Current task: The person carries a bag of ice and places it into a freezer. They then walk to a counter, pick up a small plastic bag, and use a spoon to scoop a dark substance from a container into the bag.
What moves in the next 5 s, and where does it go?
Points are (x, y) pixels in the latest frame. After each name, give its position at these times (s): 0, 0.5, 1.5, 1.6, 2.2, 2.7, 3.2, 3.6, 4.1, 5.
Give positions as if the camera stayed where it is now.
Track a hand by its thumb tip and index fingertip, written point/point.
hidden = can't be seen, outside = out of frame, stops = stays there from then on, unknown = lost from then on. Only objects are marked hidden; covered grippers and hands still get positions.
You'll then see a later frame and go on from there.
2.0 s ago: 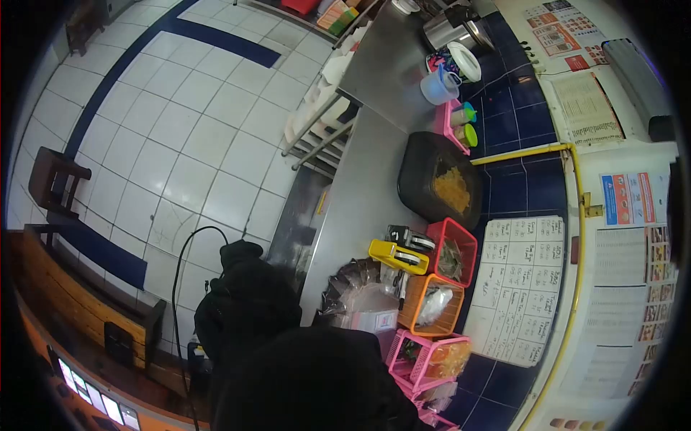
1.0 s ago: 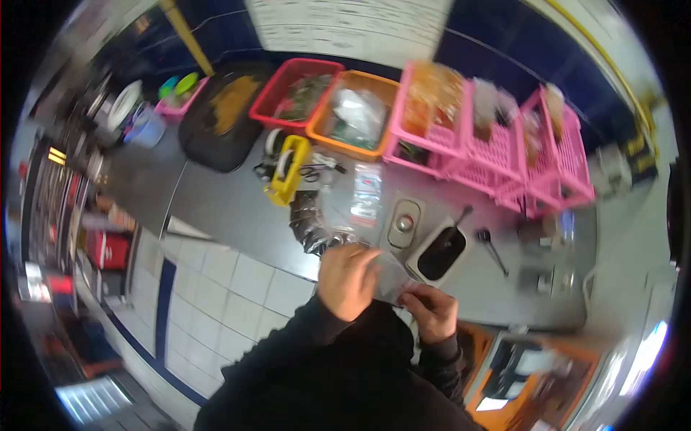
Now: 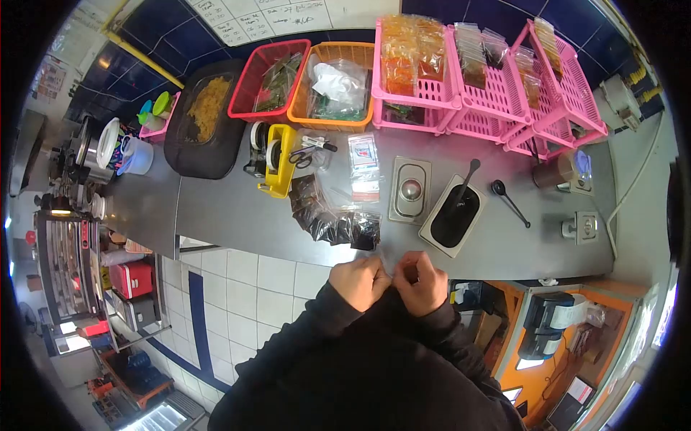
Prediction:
small clear zip bag: (390, 269) (404, 256) (478, 258) (477, 260) (471, 284) (486, 348) (492, 385) (502, 390) (498, 402) (498, 399)
left hand: (384, 271)/(377, 273) (396, 260)/(391, 261) (461, 252)/(454, 255) (461, 256)/(451, 260) (461, 280)/(453, 271) (483, 342)/(477, 335) (490, 384)/(494, 382) (500, 390)/(504, 387) (498, 402)/(501, 399) (495, 397)/(502, 393)
right hand: (399, 271)/(406, 262) (413, 256)/(424, 242) (487, 274)/(491, 267) (488, 273)/(484, 269) (478, 305)/(491, 283) (492, 348)/(504, 349) (488, 395)/(496, 388) (485, 411)/(485, 414) (490, 405)/(497, 407) (496, 405)/(502, 399)

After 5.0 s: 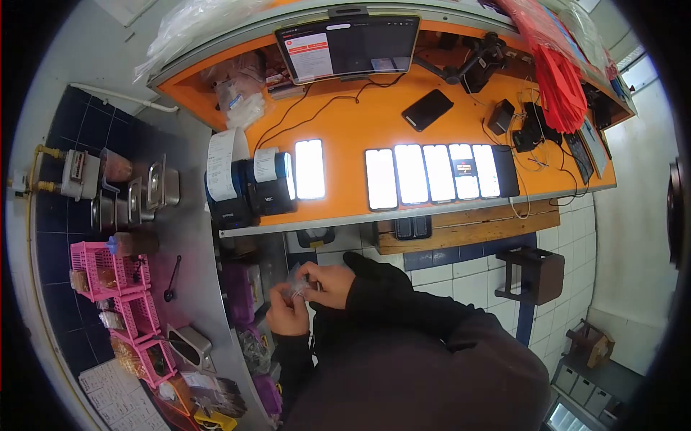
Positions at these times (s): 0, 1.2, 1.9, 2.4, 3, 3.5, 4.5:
small clear zip bag: (299, 288) (272, 350) (227, 410) (220, 409) (202, 392) (194, 384) (182, 373)
long-handled black ladle: (173, 342) (173, 342) (173, 342) (170, 348) (180, 335) (184, 329) (152, 377)
steel pan of dark sauce: (189, 347) (189, 347) (189, 347) (189, 347) (181, 361) (168, 373) (168, 373)
left hand: (296, 296)/(287, 288) (261, 350)/(271, 351) (220, 415)/(223, 410) (214, 411)/(216, 406) (196, 394)/(199, 390) (192, 390)/(195, 385) (179, 379)/(178, 368)
right hand: (306, 293)/(304, 276) (270, 339)/(252, 329) (155, 340)/(151, 325) (156, 342)/(161, 340) (165, 328)/(174, 330) (165, 312)/(172, 317) (140, 368)/(143, 368)

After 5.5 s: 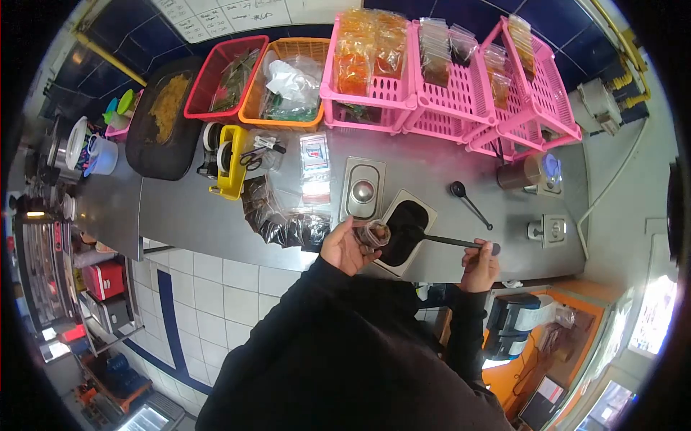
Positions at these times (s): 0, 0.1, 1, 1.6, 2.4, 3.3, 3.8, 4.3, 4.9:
small clear zip bag: (373, 235) (372, 237) (373, 250) (368, 256) (367, 246) (357, 242) (350, 251) (333, 254) (314, 232)
long-handled black ladle: (448, 240) (437, 240) (415, 195) stops
left hand: (349, 217)/(375, 225) (349, 217)/(374, 225) (360, 246)/(357, 237) (356, 251)/(350, 248) (346, 243)/(346, 234) (317, 248)/(315, 245) (326, 249)/(325, 246) (305, 242)/(305, 241) (245, 227)/(247, 218)
right hand: (490, 244)/(477, 241) (472, 242)/(465, 238) (385, 249)/(383, 251) (373, 253)/(374, 252) (378, 238)/(366, 242) (340, 239)/(341, 244) (343, 246)/(343, 245) (335, 259)/(338, 250) (294, 195)/(302, 189)

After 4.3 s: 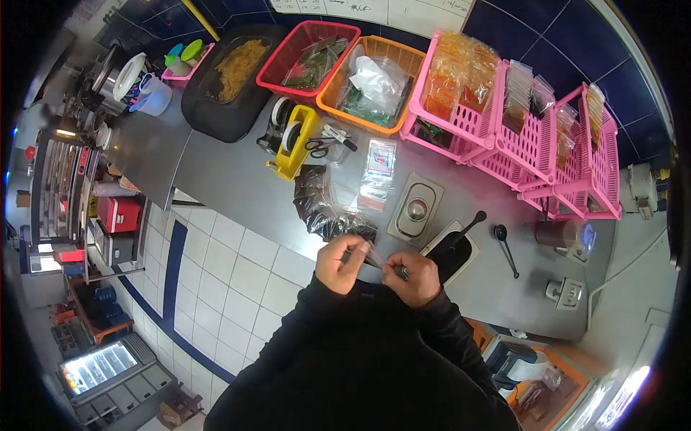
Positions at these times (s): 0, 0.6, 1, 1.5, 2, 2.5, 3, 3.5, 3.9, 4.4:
small clear zip bag: (376, 263) (362, 235) stops
small clear zip bag: hidden hidden (369, 224) (397, 265) (409, 265) (410, 258) (407, 256) (412, 260) (410, 258) (420, 255)
left hand: (365, 248)/(364, 247) (308, 216)/(310, 208) (329, 233)/(322, 223) (399, 256)/(396, 240) (405, 267)/(402, 268) (402, 260)/(395, 262) (401, 243)/(397, 241) (406, 244)/(406, 248) (404, 260)/(396, 260) (416, 259)/(410, 236)
right hand: (388, 272)/(393, 265) (354, 195)/(363, 191) (352, 205)/(356, 199) (406, 266)/(405, 257) (412, 271)/(422, 261) (420, 258)/(429, 252) (414, 252)/(421, 250) (422, 248)/(423, 248) (428, 253)/(425, 250) (431, 246)/(453, 240)

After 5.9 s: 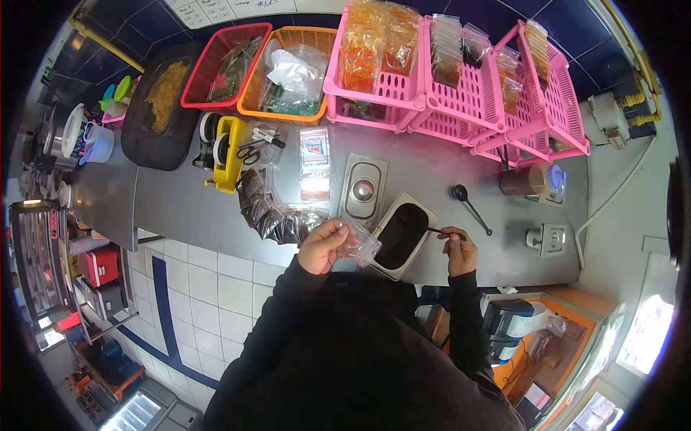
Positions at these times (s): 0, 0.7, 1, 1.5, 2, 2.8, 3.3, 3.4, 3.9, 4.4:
small clear zip bag: (360, 244) (354, 244) (354, 242) (354, 249) (367, 283) (370, 271) (358, 249) (347, 249) (376, 226) (392, 242)
long-handled black ladle: (430, 230) (430, 246) (421, 247) (432, 244) (435, 236) (429, 250) (426, 236) (427, 234) (433, 236) (456, 251)
steel pan of dark sauce: (401, 235) (406, 252) (395, 242) (395, 242) (395, 242) (408, 250) (406, 232) stops
left hand: (341, 229)/(349, 232) (336, 230)/(347, 226) (333, 230)/(342, 228) (341, 235)/(347, 237) (368, 270)/(368, 271) (374, 260)/(374, 258) (357, 234)/(362, 234) (345, 229)/(352, 227) (363, 214)/(369, 217) (379, 225)/(394, 231)
right hand: (452, 233)/(445, 231) (457, 236)/(444, 240) (460, 236)/(448, 239) (474, 239)/(461, 240) (473, 231)/(458, 232) (453, 246)/(439, 246) (463, 239)/(450, 238) (465, 237)/(452, 237) (471, 239)/(459, 238) (502, 255)/(485, 252)

